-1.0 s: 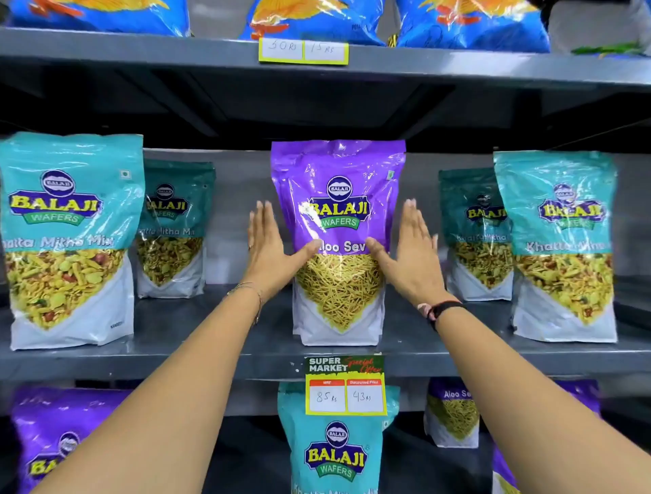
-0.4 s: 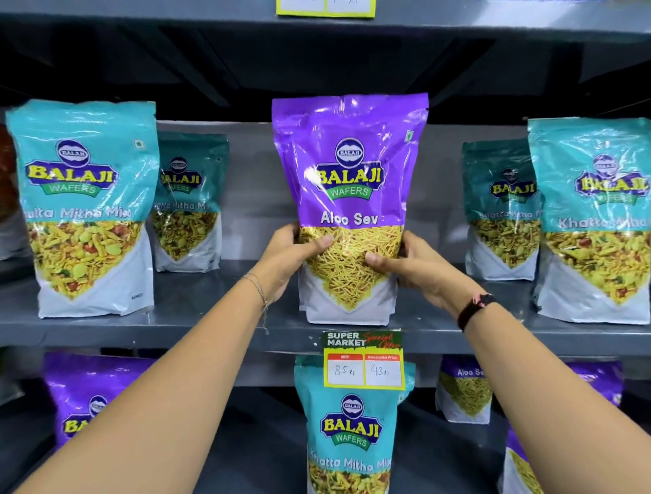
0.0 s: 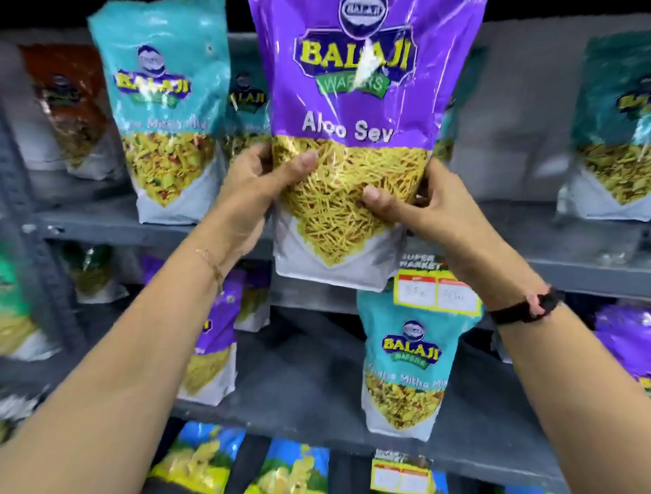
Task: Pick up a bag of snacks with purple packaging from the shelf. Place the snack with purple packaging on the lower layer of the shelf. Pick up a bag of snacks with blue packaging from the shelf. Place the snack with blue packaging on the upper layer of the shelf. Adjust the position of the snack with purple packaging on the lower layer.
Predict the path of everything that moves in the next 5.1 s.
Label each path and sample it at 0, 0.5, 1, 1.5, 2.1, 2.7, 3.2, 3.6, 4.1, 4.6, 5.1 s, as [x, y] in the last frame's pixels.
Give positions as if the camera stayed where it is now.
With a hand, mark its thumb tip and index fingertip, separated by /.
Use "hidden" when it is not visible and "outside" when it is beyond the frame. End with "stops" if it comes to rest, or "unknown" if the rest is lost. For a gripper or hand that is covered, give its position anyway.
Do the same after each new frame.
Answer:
purple Aloo Sev snack bag: [351, 117] [277, 314] [295, 335] [306, 337] [306, 337] [306, 337] [306, 337] [306, 337] [306, 337] [306, 337] [318, 335]
teal-blue Khatta Mitha snack bag: [409, 362] [409, 362] [409, 362] [409, 362] [412, 360] [500, 253] [541, 27] [459, 119] [435, 225] stops
left hand: [328, 163]/[314, 143] [263, 370]/[255, 347] [283, 372]/[281, 350] [323, 372]/[316, 353] [388, 410]/[376, 372] [443, 352]/[430, 294] [490, 122]/[456, 99] [429, 167]/[408, 157] [376, 201]/[360, 174] [284, 380]/[256, 345] [304, 396]/[299, 364]
right hand: [362, 191]/[374, 160] [289, 385]/[306, 347] [303, 392]/[320, 355] [375, 386]/[391, 362] [411, 425]/[420, 390] [494, 380]/[518, 311] [565, 127]/[572, 86] [467, 178]/[478, 152] [427, 230]/[454, 179] [326, 383]/[344, 344] [332, 397]/[347, 363]

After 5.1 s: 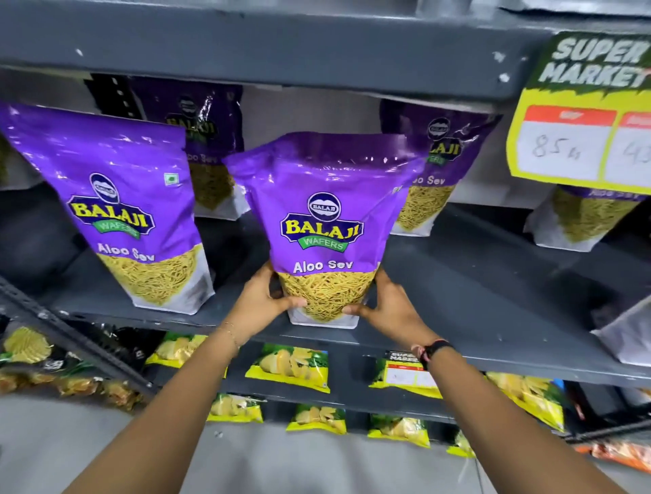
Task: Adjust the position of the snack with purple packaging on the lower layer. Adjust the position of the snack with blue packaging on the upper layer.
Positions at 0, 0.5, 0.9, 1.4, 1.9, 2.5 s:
purple Aloo Sev snack bag: [323, 232] [446, 249] [445, 252] [445, 254] [524, 276] [524, 276]
teal-blue Khatta Mitha snack bag: [570, 5] [570, 5] [570, 5] [570, 5] [570, 5] outside
left hand: [305, 303]/[294, 265] [410, 315]/[391, 281] [414, 315]/[398, 279] [418, 319]/[400, 276] outside outside
right hand: [341, 304]/[359, 260] [442, 320]/[453, 278] [446, 321]/[455, 280] [450, 328]/[466, 276] unknown

